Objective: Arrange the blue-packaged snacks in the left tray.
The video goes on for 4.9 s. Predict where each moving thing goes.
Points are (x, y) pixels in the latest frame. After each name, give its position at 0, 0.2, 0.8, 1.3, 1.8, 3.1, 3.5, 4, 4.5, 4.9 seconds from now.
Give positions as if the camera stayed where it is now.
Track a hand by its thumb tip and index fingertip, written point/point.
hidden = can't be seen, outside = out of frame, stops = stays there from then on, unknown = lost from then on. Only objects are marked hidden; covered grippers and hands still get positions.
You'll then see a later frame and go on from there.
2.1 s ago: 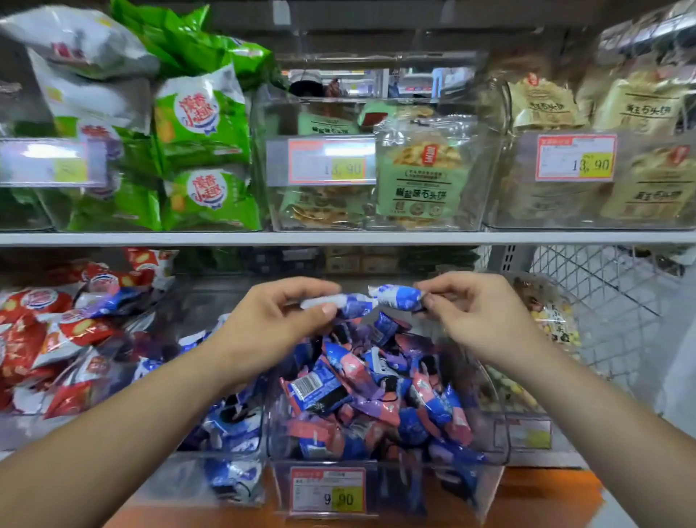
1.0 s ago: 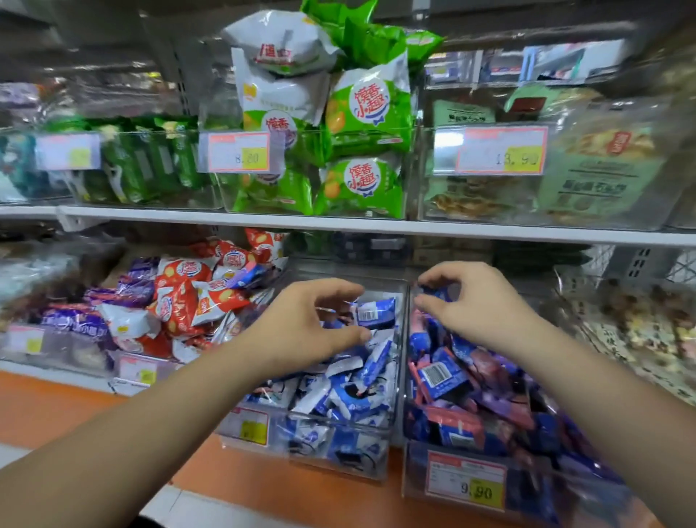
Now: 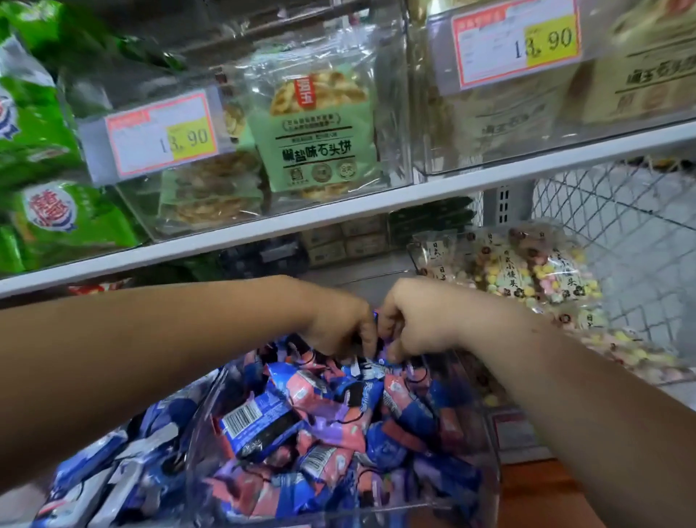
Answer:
blue and white cookie packet: (364, 368) (352, 365) (319, 326) (122, 398) hidden hidden hidden hidden hidden hidden
blue and white cookie packet: hidden hidden hidden hidden hidden hidden hidden (355, 374) (363, 359) (318, 306)
blue and pink cookie packet: hidden hidden hidden hidden (292, 397) (317, 412) stops
left hand: (345, 354)/(370, 354) (343, 370)/(357, 362) (311, 306)/(304, 318) (124, 356)/(115, 356) (285, 436)/(315, 359) (369, 333)/(371, 351) (384, 327)/(375, 359) (386, 308)/(372, 373) (355, 295)/(356, 360) (304, 330)/(293, 307)
right hand: (390, 359)/(388, 339) (395, 347)/(385, 337) (318, 316)/(325, 312) (203, 363)/(226, 345) (355, 429)/(354, 384) (388, 331)/(387, 315) (380, 339)/(380, 313) (387, 344)/(386, 312) (371, 359)/(370, 315) (310, 330)/(322, 319)

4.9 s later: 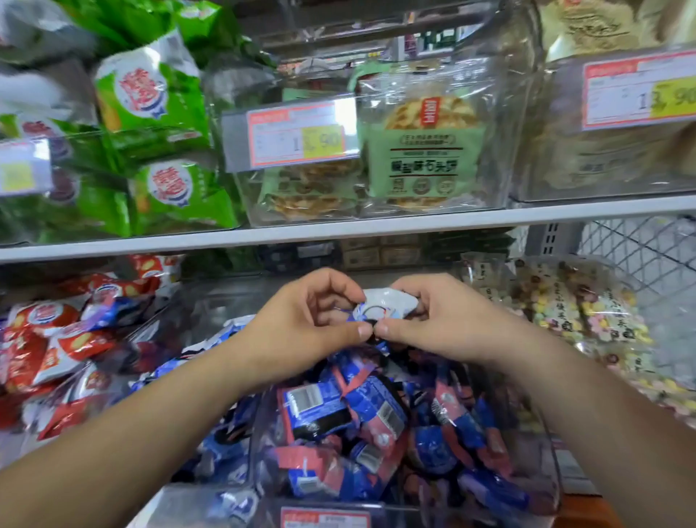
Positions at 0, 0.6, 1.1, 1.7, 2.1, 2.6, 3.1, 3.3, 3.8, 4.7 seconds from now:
blue and white cookie packet: (383, 308) (222, 334) hidden hidden hidden hidden hidden hidden hidden hidden
blue and pink cookie packet: (376, 408) (376, 408) (365, 375) (361, 412) (340, 392) (332, 386) (332, 386) (332, 386) (332, 386) hidden
blue and pink cookie packet: (433, 446) (433, 446) (433, 446) (433, 446) (433, 446) (433, 446) (433, 446) (433, 446) (433, 446) (423, 429)
left hand: (367, 329)/(357, 306) (246, 335)/(244, 287) (349, 359)/(373, 314) (387, 385)/(386, 361) (378, 353)/(367, 338) (415, 351)/(425, 305) (438, 368)/(432, 353) (471, 384)/(451, 350) (423, 367)/(439, 344) (421, 473)/(410, 409)
right hand: (372, 330)/(381, 321) (327, 376)/(342, 347) (429, 325)/(421, 292) (404, 380)/(397, 341) (429, 354)/(414, 340) (442, 317)/(432, 316) (463, 305)/(454, 292) (463, 303)/(451, 298) (461, 306)/(453, 304) (438, 397)/(445, 366)

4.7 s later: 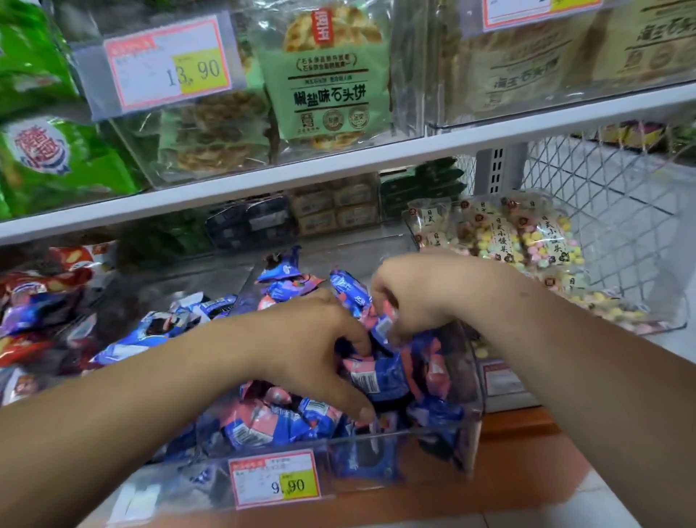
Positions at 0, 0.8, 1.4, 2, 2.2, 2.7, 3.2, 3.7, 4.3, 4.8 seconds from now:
blue and pink cookie packet: (357, 296) (365, 283) (354, 277) stops
left hand: (371, 414)/(364, 358) (410, 430)/(445, 368) (367, 354)/(382, 338) (302, 405)/(316, 385) (280, 445)/(313, 411) (305, 324)/(313, 296) (305, 317)/(315, 311) (260, 366)/(300, 349) (309, 392)/(304, 359) (313, 357)/(312, 359)
right hand: (390, 342)/(394, 312) (407, 282)/(398, 281) (403, 295)/(394, 287) (355, 357)/(361, 331) (334, 425)/(327, 374) (349, 350)/(346, 320) (339, 335)/(334, 324) (345, 416)/(273, 384) (361, 319)/(350, 314) (384, 333)/(361, 267)

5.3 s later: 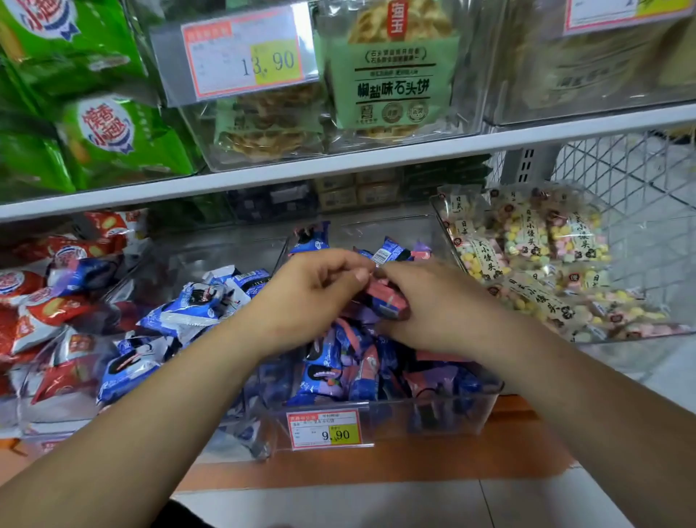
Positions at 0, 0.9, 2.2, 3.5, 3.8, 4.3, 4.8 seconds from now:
left hand: (363, 276)/(374, 278) (312, 339)/(355, 337) (304, 302)/(347, 295) (346, 256)/(335, 222) (363, 249)/(359, 265) (340, 352)/(356, 295) (288, 264)/(310, 261)
right hand: (370, 333)/(377, 289) (343, 313)/(319, 276) (331, 327)/(321, 300) (365, 261)/(364, 263) (414, 243)/(391, 248) (347, 290)/(335, 275) (355, 324)/(353, 304)

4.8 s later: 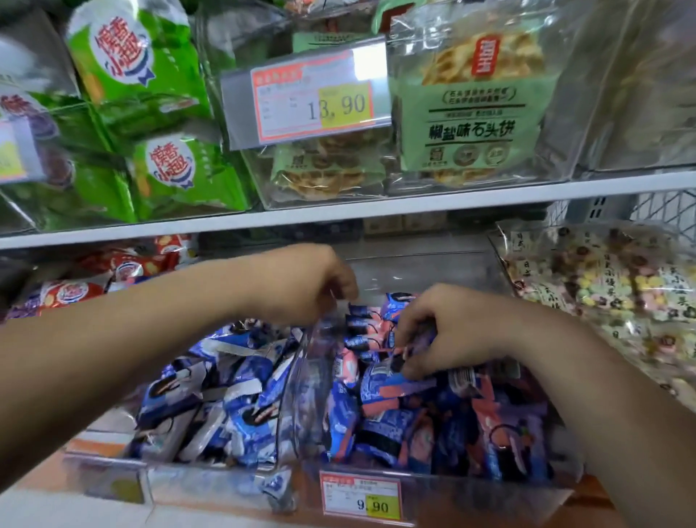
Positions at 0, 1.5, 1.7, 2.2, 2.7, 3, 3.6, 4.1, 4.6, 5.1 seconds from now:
blue, pink and purple cookie packet: hidden hidden hidden hidden hidden hidden (419, 330) (391, 298) (371, 285) hidden
left hand: (332, 300)/(355, 298) (389, 353)/(408, 338) (385, 347)/(387, 350) (405, 353)/(430, 315) (393, 287)/(397, 293) (410, 372)/(435, 335) (391, 326)/(396, 305) (385, 277)/(372, 299) (367, 247)/(350, 262) (423, 361)/(445, 307)
right hand: (400, 375)/(398, 349) (441, 310)/(419, 291) (431, 349)/(414, 315) (429, 360)/(429, 356) (461, 321)/(454, 324) (454, 317)/(443, 309) (442, 296)/(441, 310) (437, 368)/(430, 325) (469, 300)/(452, 293) (476, 306)/(450, 289)

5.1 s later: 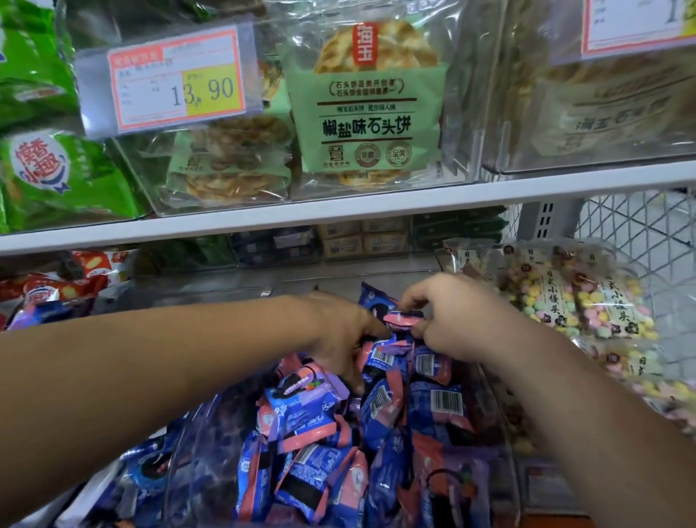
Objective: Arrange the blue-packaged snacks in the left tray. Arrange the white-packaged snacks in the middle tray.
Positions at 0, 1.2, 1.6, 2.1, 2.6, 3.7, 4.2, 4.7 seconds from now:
clear plastic tray of blue and white packets: (125, 457) (125, 457) (125, 457) (125, 457) (125, 457) (66, 499) (71, 500) (95, 466)
blue, pink and purple cookie packet: (304, 403) (317, 390) (347, 382) (347, 382) hidden hidden hidden hidden
left hand: (367, 389)/(393, 329) (334, 376)/(335, 355) (356, 331)/(341, 312) (292, 334)/(302, 337) (92, 444)/(115, 431) outside outside (117, 364)/(145, 339)
right hand: (418, 325)/(392, 308) (418, 313)/(395, 308) (394, 302)/(380, 298) (330, 353)/(332, 345) (30, 490)/(88, 467) outside outside (213, 364)/(222, 348)

